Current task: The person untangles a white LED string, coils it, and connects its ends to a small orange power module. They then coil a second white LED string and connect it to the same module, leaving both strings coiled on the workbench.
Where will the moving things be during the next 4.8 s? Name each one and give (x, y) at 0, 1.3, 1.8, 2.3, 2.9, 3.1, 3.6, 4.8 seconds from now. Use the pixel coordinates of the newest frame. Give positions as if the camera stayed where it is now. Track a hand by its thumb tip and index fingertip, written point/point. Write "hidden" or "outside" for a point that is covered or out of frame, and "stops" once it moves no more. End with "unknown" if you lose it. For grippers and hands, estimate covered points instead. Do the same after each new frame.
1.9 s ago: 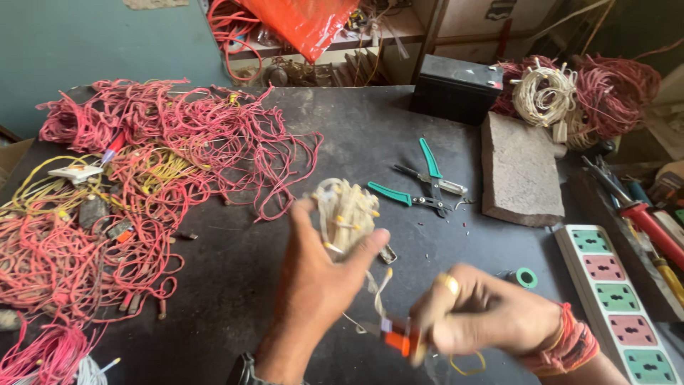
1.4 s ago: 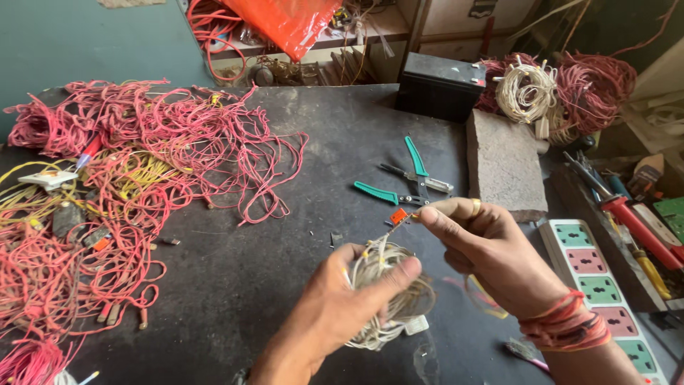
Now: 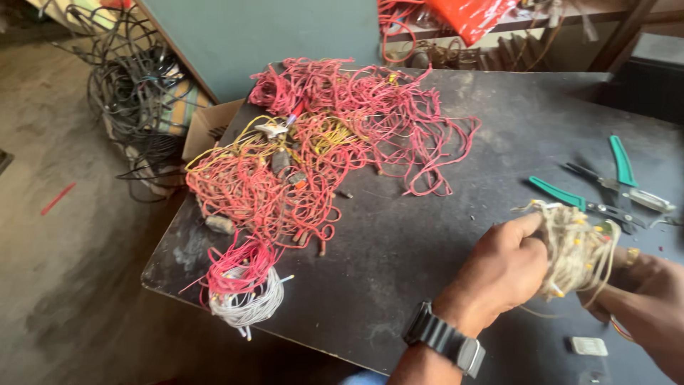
cream LED string coil with orange module: (570, 251) (528, 267) (532, 249) (544, 266) (545, 242) (540, 264) (584, 260) (567, 258)
small pink wire coil: (239, 266) (239, 266) (239, 266) (239, 266) (239, 266) (239, 266) (239, 266) (180, 209)
left hand: (537, 241)/(543, 240) (536, 239)/(516, 227) (507, 241)/(520, 215) (552, 248)/(537, 191) (549, 241)/(537, 195) (551, 251)/(537, 212) (604, 229)/(604, 200) (218, 237)/(182, 237)
right hand: (576, 280)/(586, 288) (558, 272)/(569, 276) (625, 251)/(574, 250) (580, 253)/(573, 234) (546, 284)/(548, 257) (546, 289)/(544, 265) (605, 263)/(591, 231) (590, 239)/(584, 225)

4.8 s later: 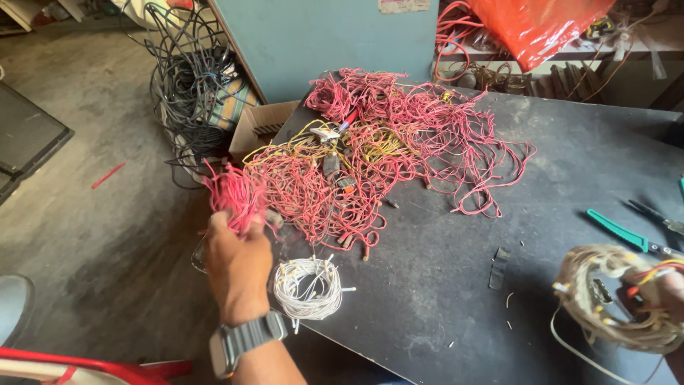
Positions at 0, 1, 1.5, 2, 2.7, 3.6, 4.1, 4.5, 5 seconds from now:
cream LED string coil with orange module: (620, 297) (550, 325) (583, 317) (478, 296) (412, 243) stops
white LED string coil: (308, 288) (502, 244) (647, 260) outside (576, 281) (607, 301) (621, 304) (598, 292) (620, 292)
small pink wire coil: (236, 196) (283, 222) stops
left hand: (266, 227)/(233, 222) (474, 233)/(463, 208) (609, 271)/(548, 195) (452, 281)/(453, 251) (567, 286)/(571, 202) (572, 278)/(603, 257) (590, 283)/(611, 262) (569, 276)/(580, 256) (573, 290)/(625, 234)
right hand: (647, 281)/(640, 265) (576, 301)/(585, 277) outside/(656, 257) outside (625, 328)/(602, 300) (640, 318)/(627, 299) (678, 292)/(647, 284) (664, 311)/(652, 278) outside

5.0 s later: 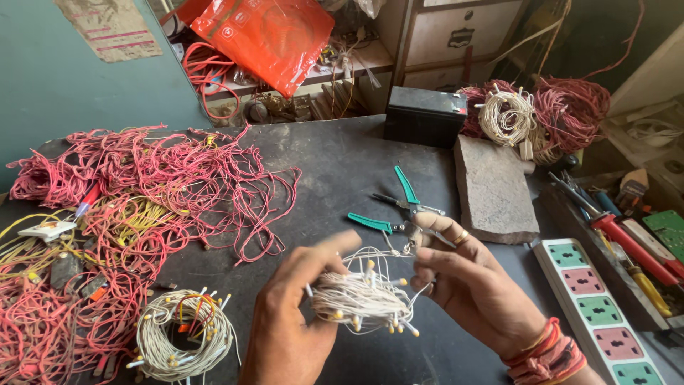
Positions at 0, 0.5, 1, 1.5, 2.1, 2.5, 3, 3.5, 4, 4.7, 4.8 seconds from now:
white LED string coil: (361, 297) (356, 303) (340, 273) (295, 274) (323, 285) (322, 282) (342, 289) (344, 295) (348, 294) (337, 297) (334, 298)
left hand: (340, 305)/(350, 243) (346, 302)/(359, 276) (311, 290)/(307, 249) (268, 271)/(262, 240) (298, 278)/(299, 266) (294, 265)/(275, 248) (331, 276)/(316, 268) (348, 282)/(321, 268) (355, 294)/(328, 276) (324, 278)/(312, 271) (322, 275)/(314, 271)
right hand: (430, 251)/(413, 221) (413, 261)/(405, 233) (443, 227)/(430, 230) (482, 212)/(446, 212) (458, 218)/(423, 225) (456, 226)/(448, 230) (382, 290)/(370, 261) (375, 309)/(360, 280) (371, 324)/(367, 311) (435, 242)/(428, 235) (439, 241)/(428, 236)

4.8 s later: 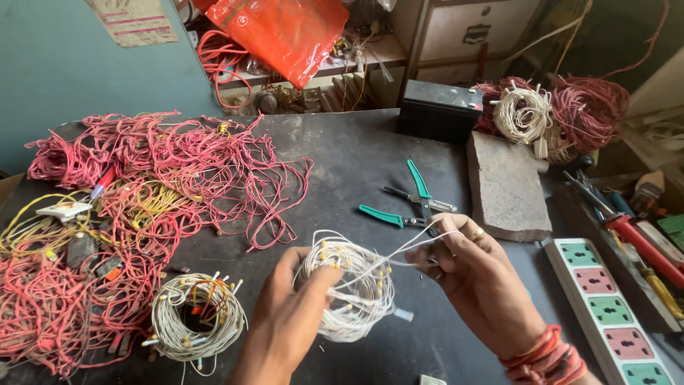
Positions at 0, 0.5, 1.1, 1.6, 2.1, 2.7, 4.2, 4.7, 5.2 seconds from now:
white LED string coil: (345, 287) (340, 271) (348, 277) (314, 279) (310, 277) (263, 247) stops
left hand: (334, 264)/(325, 260) (320, 259)/(330, 243) (324, 261)/(334, 256) (301, 257)/(306, 248) (330, 284)/(296, 243) (389, 281)/(364, 234) (356, 261)/(351, 255) (366, 270)/(362, 260) (382, 278)/(380, 277)
right hand: (452, 235)/(441, 230) (417, 265)/(407, 271) (425, 253)/(411, 254) (474, 225)/(459, 230) (499, 206)/(482, 208) (420, 263)/(402, 269) (413, 271)/(405, 270) (427, 264)/(416, 269) (434, 255)/(438, 270)

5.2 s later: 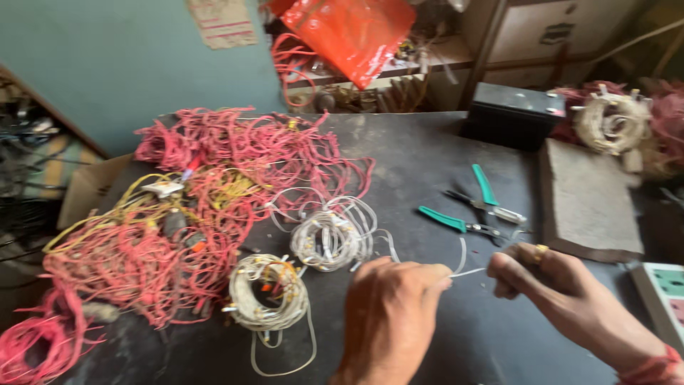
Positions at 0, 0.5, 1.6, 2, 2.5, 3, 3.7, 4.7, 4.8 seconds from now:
left hand: (445, 278)/(443, 277) (479, 291)/(479, 294) (470, 281)/(467, 289) (450, 280)/(448, 273) unknown
right hand: (498, 263)/(500, 279) (534, 239)/(517, 267) (515, 262)/(509, 273) (492, 292)/(493, 293) (465, 280)/(468, 281) (484, 270)/(493, 267) (492, 269)/(488, 276) (397, 302)/(392, 285) (333, 291)/(343, 268)

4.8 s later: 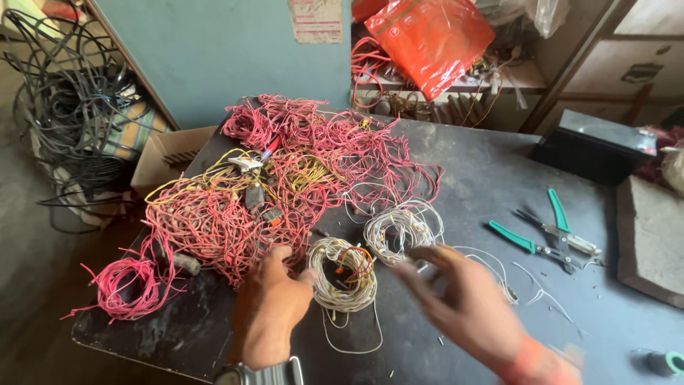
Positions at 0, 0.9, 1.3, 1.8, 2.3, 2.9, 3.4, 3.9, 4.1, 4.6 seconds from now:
cream LED string coil with orange module: (342, 274) (429, 325) (447, 332) (372, 263) (334, 295) (325, 294) stops
left hand: (312, 271)/(286, 250) (391, 308)/(357, 255) (422, 313)/(406, 284) (370, 244)/(332, 225) (375, 274)/(353, 227) (492, 350)/(479, 335) (497, 362)/(482, 347) (502, 360)/(488, 352) (499, 359)/(485, 351) (490, 356)/(481, 343)
right hand: (404, 281)/(411, 262) (512, 307)/(494, 298) (530, 311)/(503, 290) (549, 321)/(534, 320) (580, 383)/(558, 377) (571, 383)/(554, 373) (563, 359)/(559, 345) (563, 362)/(579, 360) (590, 357)/(617, 375) (612, 313)/(626, 305)

